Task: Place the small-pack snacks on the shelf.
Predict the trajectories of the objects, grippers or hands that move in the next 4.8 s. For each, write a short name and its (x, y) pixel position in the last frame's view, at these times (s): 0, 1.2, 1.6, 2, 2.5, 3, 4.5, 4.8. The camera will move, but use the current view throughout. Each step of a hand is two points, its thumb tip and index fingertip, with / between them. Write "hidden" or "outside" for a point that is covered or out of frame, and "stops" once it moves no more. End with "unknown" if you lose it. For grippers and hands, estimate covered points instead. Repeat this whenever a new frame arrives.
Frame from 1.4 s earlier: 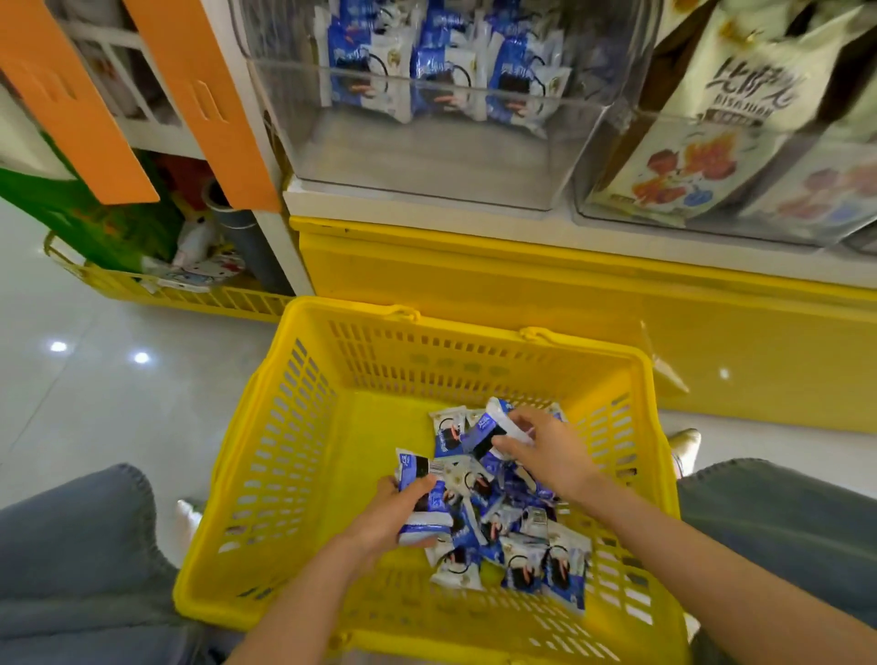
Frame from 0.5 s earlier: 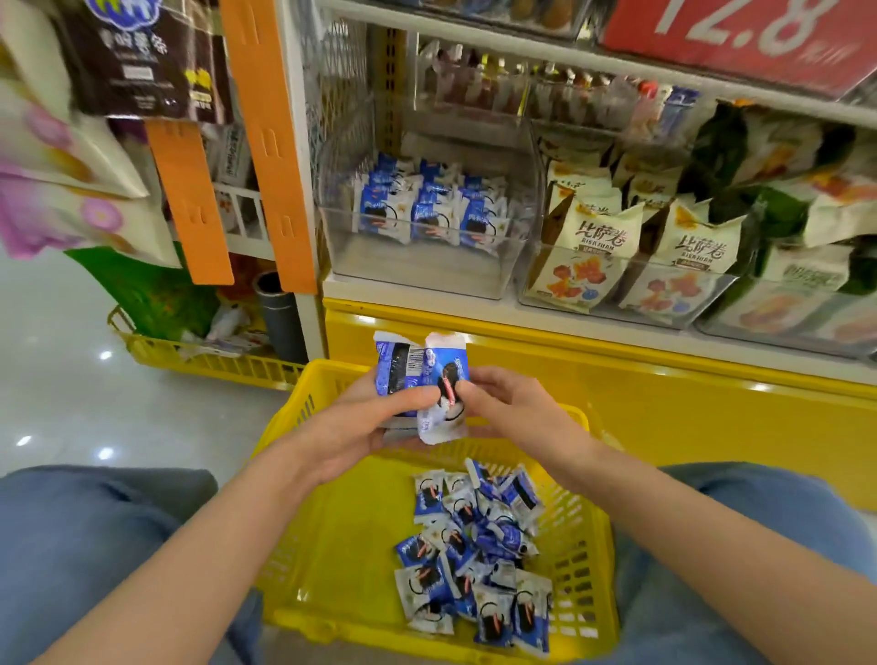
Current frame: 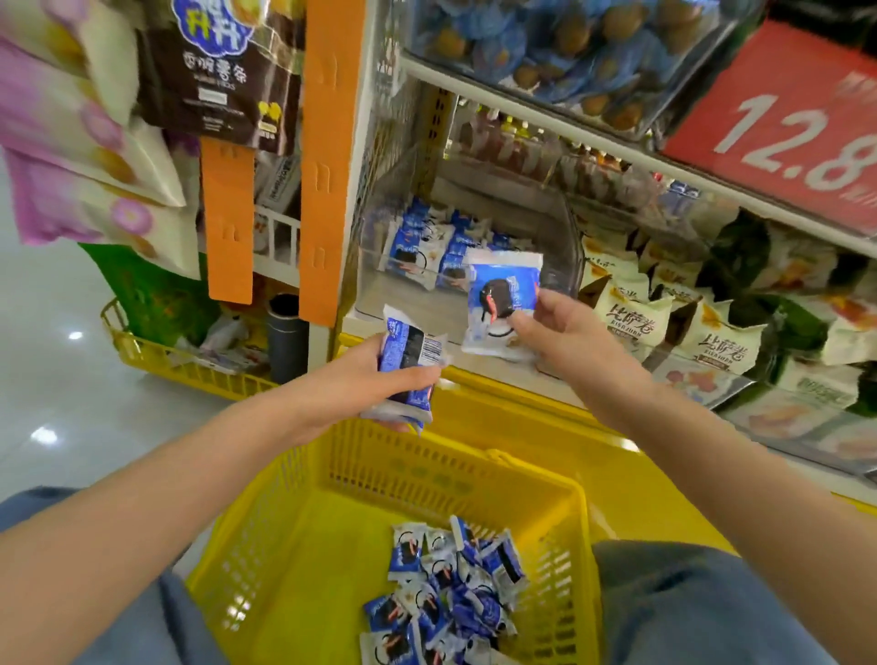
blue and white Oreo packet: (500, 302) (411, 249) (408, 260) stops
blue and white Oreo packet: (408, 362) (351, 274) (388, 327) (409, 325) (422, 329) (427, 311) hidden hidden
blue and white Oreo packet: (407, 410) (381, 335) (404, 370) (396, 376) (390, 316) (394, 286) (390, 265) (417, 324)
left hand: (444, 370)/(441, 354) (389, 267)/(393, 269) (391, 292)/(425, 316) (397, 302)/(422, 326) (412, 302)/(389, 285) (405, 280)/(379, 257) (375, 257)/(377, 232) (415, 294)/(407, 252)
right hand: (506, 311)/(491, 299) (413, 219)/(423, 217) (395, 322)/(398, 301) (397, 342)/(393, 322) (410, 334)/(409, 334) (426, 321)/(431, 300) (393, 243)/(387, 235) (415, 307)/(408, 283)

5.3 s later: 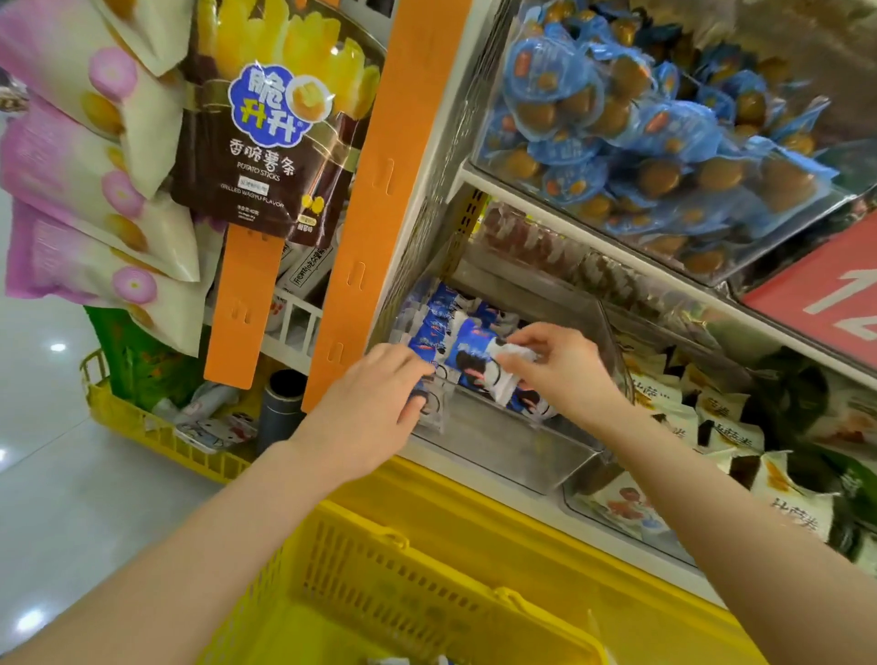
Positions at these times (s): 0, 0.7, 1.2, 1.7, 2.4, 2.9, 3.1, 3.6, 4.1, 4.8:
blue and white Oreo packet: (486, 361) (432, 399) (418, 384) stops
blue and white Oreo packet: hidden hidden hidden outside outside outside outside outside outside (402, 640)
blue and white Oreo packet: hidden hidden hidden outside outside outside outside outside outside (433, 646)
left hand: (430, 386)/(445, 348) (430, 396)/(444, 356) (452, 570)/(465, 537) outside outside outside outside outside outside (466, 645)/(444, 601)
right hand: (497, 349)/(501, 342) (446, 381)/(440, 372) (508, 608)/(499, 582) outside outside outside outside outside outside outside

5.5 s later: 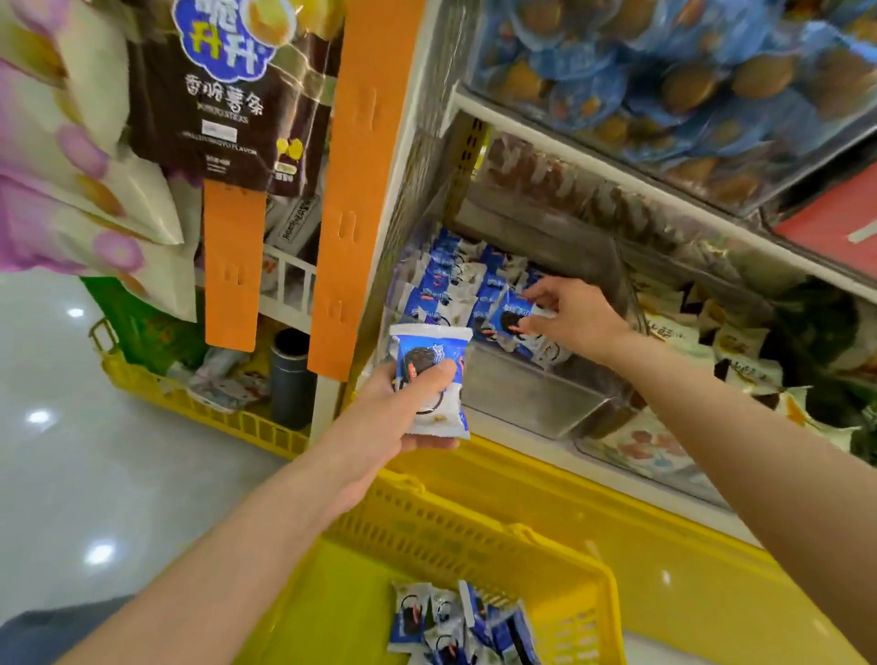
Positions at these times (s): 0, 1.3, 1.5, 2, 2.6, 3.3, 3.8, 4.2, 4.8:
blue and white Oreo packet: hidden (427, 398) (422, 387) (417, 370) (455, 394) (572, 321) (493, 367) stops
blue and white Oreo packet: (429, 380) (483, 343) (532, 290) (489, 340) hidden hidden hidden hidden (507, 339)
blue and white Oreo packet: (523, 329) (494, 332) (488, 333) hidden hidden hidden hidden hidden hidden
left hand: (456, 367)/(449, 355) (428, 362)/(421, 359) (421, 354)/(414, 348) (418, 338)/(411, 333) (446, 393)/(439, 350) (484, 329)/(490, 306) (470, 338)/(467, 338) (467, 336)/(471, 333) (477, 450)/(490, 439)
right hand: (516, 319)/(521, 292) (497, 344)/(490, 338) (542, 285)/(551, 269) (491, 344)/(490, 326) (471, 401)/(478, 389) (583, 313)/(590, 292) (490, 365)/(493, 353) (499, 321)/(493, 345) (562, 532)/(555, 507)

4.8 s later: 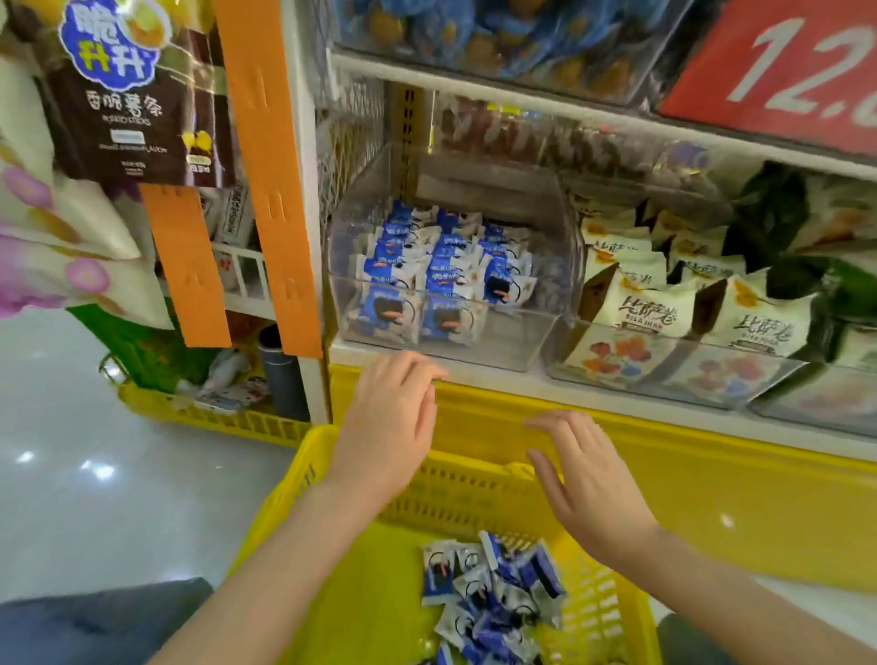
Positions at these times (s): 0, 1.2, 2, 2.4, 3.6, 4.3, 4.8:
blue and white Oreo packet: hidden outside (438, 488) (412, 392) (405, 328) (431, 344) (533, 238)
blue and white Oreo packet: hidden (515, 604) (489, 530) (492, 427) (498, 271) hidden hidden
left hand: (431, 384)/(445, 374) outside/(415, 661) (468, 506)/(453, 476) (421, 392)/(412, 373) (386, 309)/(381, 297) (409, 349)/(401, 319) (429, 273)/(423, 235)
right hand: (527, 445)/(524, 427) (509, 592)/(511, 594) (491, 552)/(505, 509) (492, 415)/(483, 406) (504, 291)/(493, 273) (407, 346)/(418, 327) (512, 225)/(524, 197)

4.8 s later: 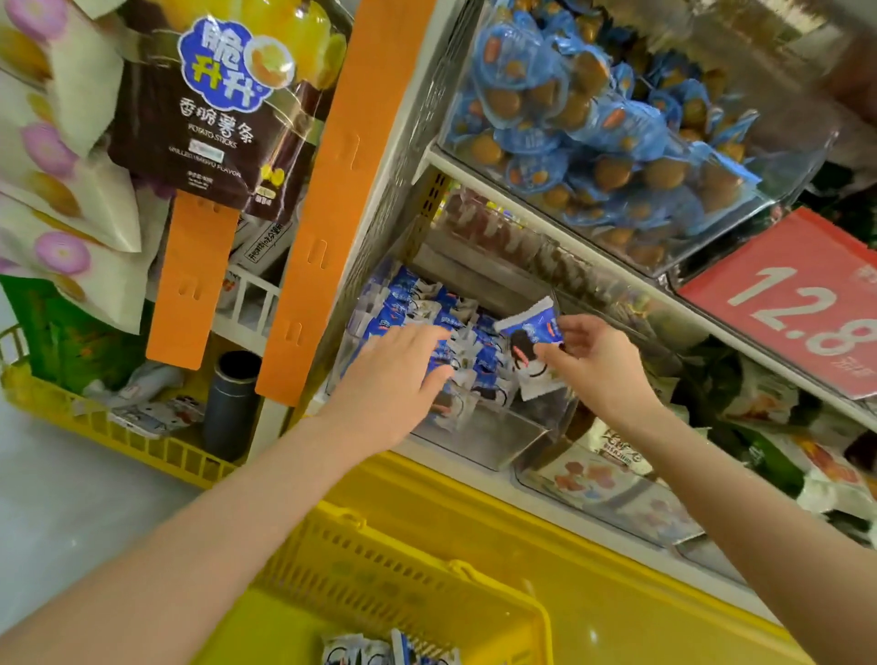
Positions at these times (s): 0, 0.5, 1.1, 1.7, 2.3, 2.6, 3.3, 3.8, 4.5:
blue and white Oreo packet: (533, 348) (493, 385) (490, 395) (494, 406) stops
blue and white Oreo packet: (341, 651) (341, 651) (341, 651) (341, 651) outside outside outside hidden hidden
blue and white Oreo packet: hidden hidden hidden hidden (399, 664) outside outside outside outside
left hand: (451, 363)/(450, 324) (438, 369)/(439, 366) (434, 366)/(438, 372) (409, 536)/(420, 522) (323, 661)/(321, 642) outside outside outside outside
right hand: (534, 341)/(546, 318) (488, 394)/(482, 371) (482, 367)/(485, 378) (480, 557)/(469, 559) (412, 664)/(407, 649) outside/(402, 650) (416, 662)/outside outside outside

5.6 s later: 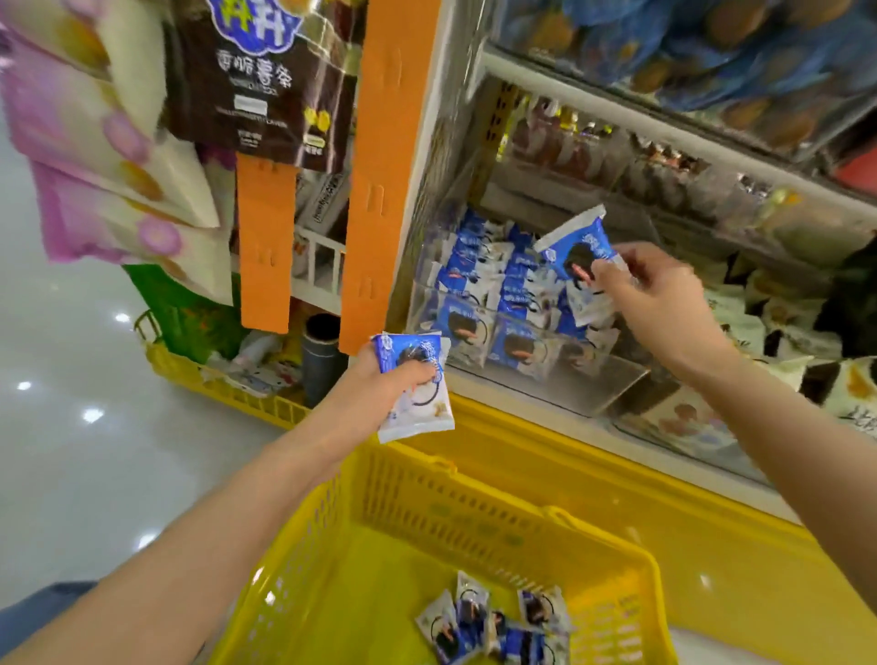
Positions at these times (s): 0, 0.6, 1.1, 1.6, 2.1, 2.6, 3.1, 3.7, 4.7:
blue and white Oreo packet: hidden hidden hidden hidden (433, 341) (424, 337) (456, 339) (530, 412) (621, 325)
blue and white Oreo packet: (412, 384) (444, 376) (446, 376) (461, 371) (562, 249) (532, 331) hidden hidden hidden
blue and white Oreo packet: (582, 263) (581, 344) (576, 356) (566, 365) stops
left hand: (437, 361)/(436, 345) (466, 348)/(451, 337) (466, 346)/(452, 331) (452, 344)/(448, 337) (429, 309)/(431, 311) (419, 308)/(427, 309) (472, 343)/(457, 312) (507, 407)/(507, 376) (543, 321)/(543, 321)
right hand: (597, 257)/(591, 252) (576, 335)/(568, 321) (571, 339)/(563, 334) (502, 300)/(499, 297) (563, 249)/(573, 228) (517, 337)/(505, 327) (508, 293)/(496, 284) (521, 425)/(536, 393) (599, 316)/(590, 298)

